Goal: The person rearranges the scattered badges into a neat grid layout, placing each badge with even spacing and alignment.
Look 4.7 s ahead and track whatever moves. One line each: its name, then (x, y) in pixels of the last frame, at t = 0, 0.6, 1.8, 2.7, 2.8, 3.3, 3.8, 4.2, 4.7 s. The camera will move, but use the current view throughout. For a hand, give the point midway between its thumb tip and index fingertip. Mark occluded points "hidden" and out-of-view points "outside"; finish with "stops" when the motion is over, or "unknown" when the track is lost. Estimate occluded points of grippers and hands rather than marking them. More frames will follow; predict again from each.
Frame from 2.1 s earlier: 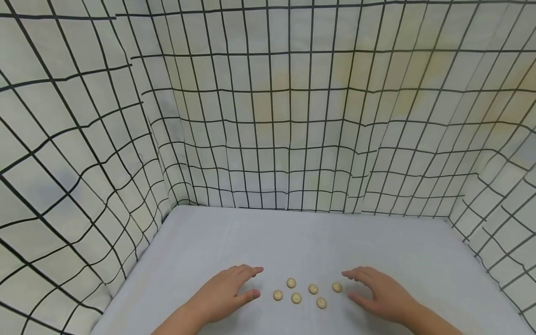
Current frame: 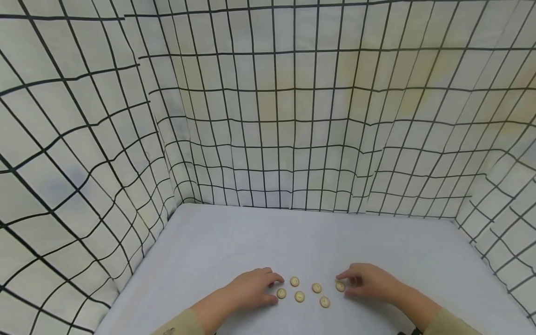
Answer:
round beige badge: (340, 287) (340, 287) (342, 287) (343, 286) (343, 285) (337, 278) (328, 270) (321, 259) (313, 248)
right hand: (328, 286) (327, 288) (329, 288) (330, 285) (330, 284) (324, 279) (315, 270) (308, 259) (301, 249)

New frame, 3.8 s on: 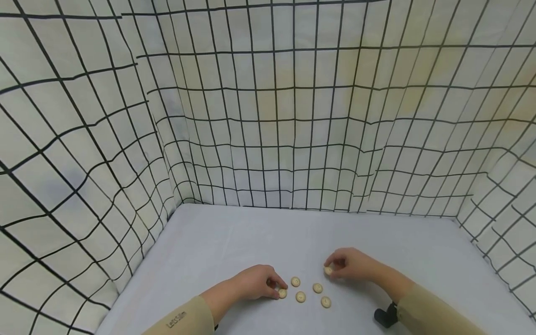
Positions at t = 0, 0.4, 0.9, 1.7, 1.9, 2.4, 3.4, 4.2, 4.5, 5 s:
round beige badge: (328, 270) (321, 259) (314, 248) (300, 236) (297, 236) stops
right hand: (316, 270) (308, 259) (302, 249) (288, 237) (286, 236) (285, 234) stops

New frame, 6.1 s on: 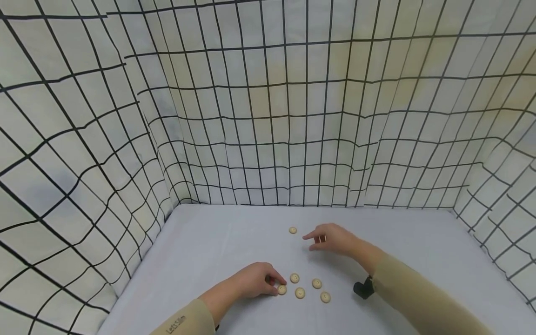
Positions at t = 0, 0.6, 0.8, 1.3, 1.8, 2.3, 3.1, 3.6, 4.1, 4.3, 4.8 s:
right hand: (295, 244) (304, 263) (307, 272) (315, 287) (314, 294) (312, 296) (313, 297) (313, 297) (314, 298) (315, 297) (317, 289)

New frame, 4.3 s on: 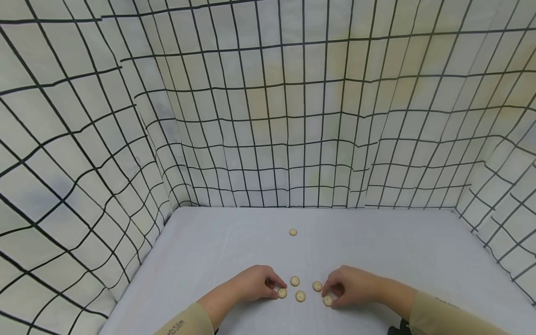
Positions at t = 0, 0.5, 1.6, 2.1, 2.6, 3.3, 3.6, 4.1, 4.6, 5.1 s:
round beige badge: (327, 301) (330, 292) (329, 266) (325, 256) (322, 245) (315, 233) stops
right hand: (315, 300) (318, 292) (316, 266) (313, 256) (310, 245) (304, 234) (300, 232) stops

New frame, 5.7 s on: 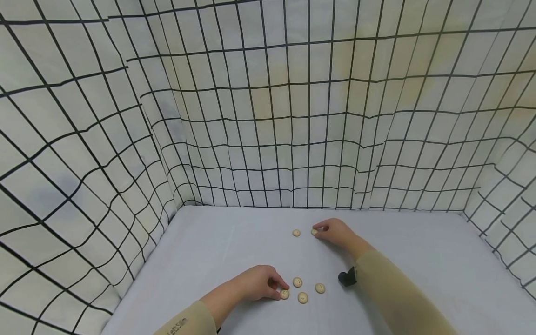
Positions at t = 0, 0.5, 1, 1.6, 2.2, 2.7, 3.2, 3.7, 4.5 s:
right hand: (303, 231) (304, 230) (305, 233) (308, 240) (308, 263) (306, 281) (307, 287) stops

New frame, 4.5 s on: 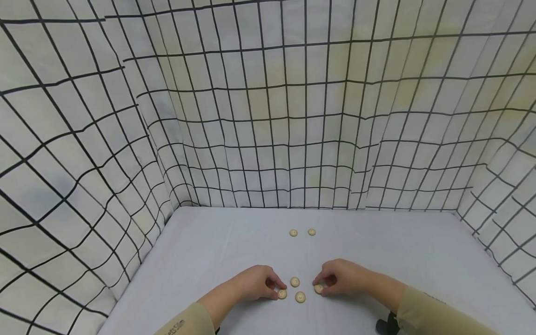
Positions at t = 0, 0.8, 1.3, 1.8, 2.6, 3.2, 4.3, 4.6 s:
round beige badge: (318, 288) (324, 276) (328, 263) (331, 249) (335, 235) stops
right hand: (305, 289) (310, 277) (316, 264) (320, 250) (322, 236) stops

